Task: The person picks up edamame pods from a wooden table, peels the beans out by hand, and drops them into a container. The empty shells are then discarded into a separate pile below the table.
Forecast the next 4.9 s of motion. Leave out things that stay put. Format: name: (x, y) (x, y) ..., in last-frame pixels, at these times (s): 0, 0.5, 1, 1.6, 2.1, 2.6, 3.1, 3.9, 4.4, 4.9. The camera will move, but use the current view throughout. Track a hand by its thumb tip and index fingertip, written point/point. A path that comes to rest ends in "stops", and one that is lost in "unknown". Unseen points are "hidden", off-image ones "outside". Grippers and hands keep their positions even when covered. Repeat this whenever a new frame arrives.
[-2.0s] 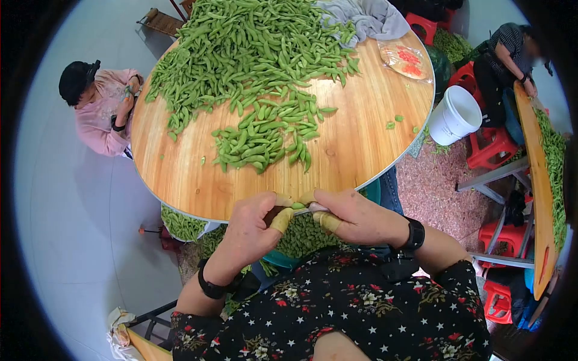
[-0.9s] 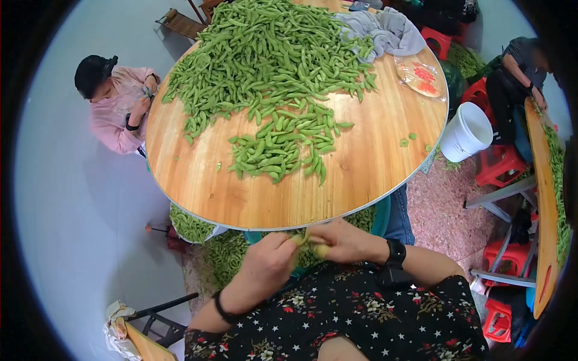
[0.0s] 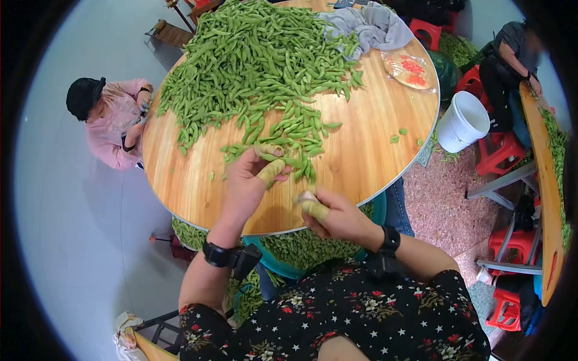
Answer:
small metal shelling blade: (305, 197) (305, 187) (310, 198) (318, 225) (328, 230) (324, 227) (321, 234) (327, 223) (308, 244) (305, 243)
few green edamame pods: (273, 158) (287, 184) (296, 193) (307, 223) (310, 236) (304, 227) (301, 232) (303, 236) (289, 266) (290, 249)
left hand: (281, 164)/(280, 155) (281, 193)/(283, 180) (291, 214)/(290, 197) (299, 238)/(297, 220) (301, 245)/(296, 240) (312, 247)/(303, 231) (297, 244)/(297, 240) (303, 247)/(297, 246) (288, 274)/(291, 265) (293, 257)/(296, 254)
right hand: (304, 203)/(300, 208) (302, 195)/(296, 190) (306, 207)/(295, 195) (314, 228)/(306, 229) (318, 242)/(323, 230) (313, 239)/(321, 244) (315, 244)/(314, 232) (314, 231)/(325, 228) (299, 260)/(298, 260) (300, 256)/(300, 245)

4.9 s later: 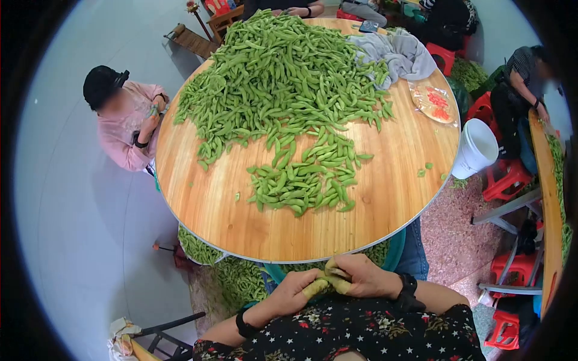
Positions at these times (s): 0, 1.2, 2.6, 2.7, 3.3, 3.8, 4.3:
small metal shelling blade: (338, 273) (325, 287) (372, 236) (364, 216) (347, 178) (355, 179) (358, 176)
handful of green edamame pods: hidden hidden hidden (291, 167) (335, 168) (343, 173) (347, 169)
left hand: (326, 286)/(327, 283) (323, 296)/(322, 298) (279, 148)/(275, 139) (291, 166)/(285, 156) (316, 186)/(318, 176) (319, 192)/(330, 178) (331, 184)/(339, 168)
right hand: (332, 284)/(332, 274) (331, 296)/(323, 287) (373, 246)/(359, 239) (362, 223)/(347, 216) (344, 181)/(333, 176) (353, 182)/(339, 177) (357, 179)/(345, 175)

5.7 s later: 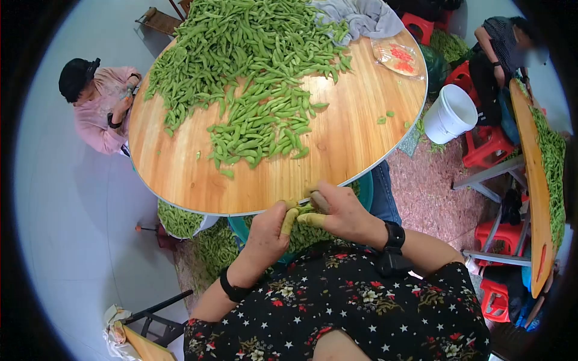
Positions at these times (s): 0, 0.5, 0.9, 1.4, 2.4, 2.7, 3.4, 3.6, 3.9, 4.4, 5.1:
small metal shelling blade: (319, 200) (312, 216) (314, 227) (315, 212) (312, 200) (305, 215) (303, 200) (301, 198) (301, 199) (300, 199) (301, 207)
handful of green edamame pods: (304, 210) (301, 219) (302, 229) (297, 223) (280, 221) (273, 214) (284, 198) (286, 196) (285, 195) (286, 196) (289, 205)
left hand: (294, 214)/(292, 211) (294, 227)/(296, 221) (295, 237)/(296, 232) (293, 231)/(294, 226) (286, 236)/(278, 213) (271, 221)/(273, 208) (283, 205)/(287, 194) (284, 204)/(286, 190) (280, 208)/(282, 190) (281, 203)/(291, 190) (292, 211)/(283, 210)
right hand: (305, 211)/(313, 198) (312, 220)/(310, 210) (314, 226)/(314, 217) (301, 228)/(305, 218) (298, 214)/(305, 219) (302, 214)/(291, 218) (302, 205)/(289, 197) (302, 202)/(293, 202) (301, 200)/(291, 201) (301, 198)/(290, 198) (299, 210)/(291, 209)

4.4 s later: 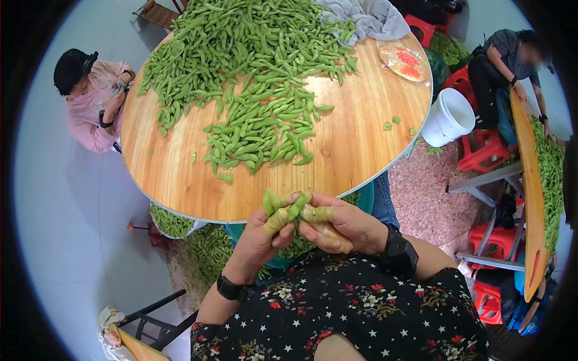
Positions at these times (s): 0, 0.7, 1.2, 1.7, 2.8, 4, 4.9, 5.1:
small metal shelling blade: (307, 211) (306, 217) (315, 219) (311, 219) (314, 224) hidden (293, 173) (301, 187)
handful of green edamame pods: (291, 207) (293, 216) (292, 229) (290, 231) (291, 228) hidden hidden hidden
few green edamame pods: hidden hidden hidden hidden hidden hidden (282, 169) (285, 185)
left hand: (286, 214)/(295, 199) (296, 221)/(287, 220) (284, 237)/(285, 224) (296, 236)/(294, 230) (287, 243)/(287, 211) (262, 92)/(260, 89) (273, 180)/(270, 167) (273, 197)/(270, 189)
right hand: (308, 210)/(296, 210) (304, 220)/(295, 220) (299, 233)/(304, 212) (306, 229)/(301, 218) (300, 237)/(303, 224) (307, 237)/(295, 237) (291, 178)/(284, 178) (299, 198)/(298, 189)

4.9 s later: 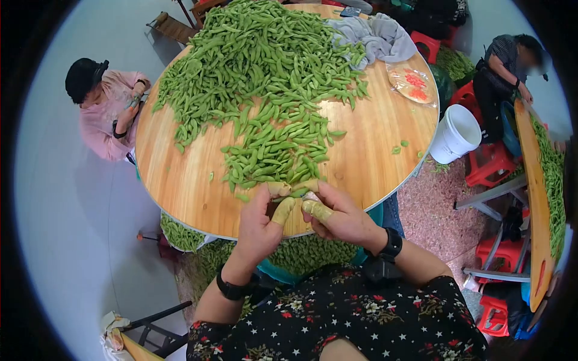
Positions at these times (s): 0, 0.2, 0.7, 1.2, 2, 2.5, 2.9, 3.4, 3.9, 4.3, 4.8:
small metal shelling blade: (310, 197) (317, 209) (320, 242) (326, 256) (320, 246) (321, 243) (327, 254) (327, 243) (320, 247) (326, 235) (318, 197)
few green edamame pods: (299, 192) (302, 207) (307, 245) (319, 267) (290, 238) (305, 243) (320, 265) (316, 246) hidden hidden hidden
handful of green edamame pods: hidden hidden hidden hidden hidden hidden hidden hidden hidden (245, 111) (305, 187)
left hand: (290, 202)/(288, 190) (290, 218)/(288, 211) (300, 252)/(298, 246) (306, 270)/(304, 267) (291, 243)/(294, 237) (299, 251)/(298, 243) (308, 269)/(309, 262) (305, 261)/(304, 258) (266, 182)/(270, 165) (240, 113)/(239, 110) (296, 205)/(301, 185)
right hand: (308, 201)/(301, 201) (315, 220)/(313, 210) (320, 247)/(318, 244) (323, 262)/(322, 272) (319, 249)/(314, 253) (319, 250)/(310, 240) (324, 259)/(326, 268) (320, 253)/(317, 247) (318, 253)/(320, 247) (325, 242)/(327, 242) (315, 205)/(303, 201)

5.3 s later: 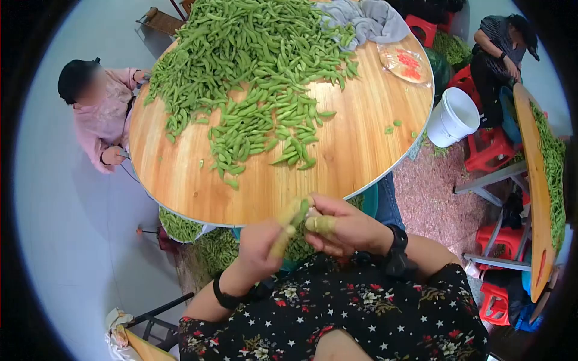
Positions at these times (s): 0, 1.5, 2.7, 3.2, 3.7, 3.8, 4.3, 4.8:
small metal shelling blade: (312, 213) (318, 231) (321, 229) (325, 237) (323, 245) (322, 247) (320, 257) (328, 225)
handful of green edamame pods: (301, 214) (302, 236) (304, 234) (261, 272) hidden hidden hidden hidden
left hand: (295, 235)/(300, 213) (294, 237)/(299, 230) (304, 241)/(305, 234) (257, 273)/(258, 263) (258, 227)/(260, 212) (254, 232)/(255, 220) (226, 275)/(224, 266) (230, 113)/(230, 108)
right hand: (307, 220)/(297, 224) (309, 242)/(311, 229) (314, 237)/(309, 224) (318, 251)/(313, 253) outside outside (312, 272)/(307, 265) (327, 231)/(318, 228)

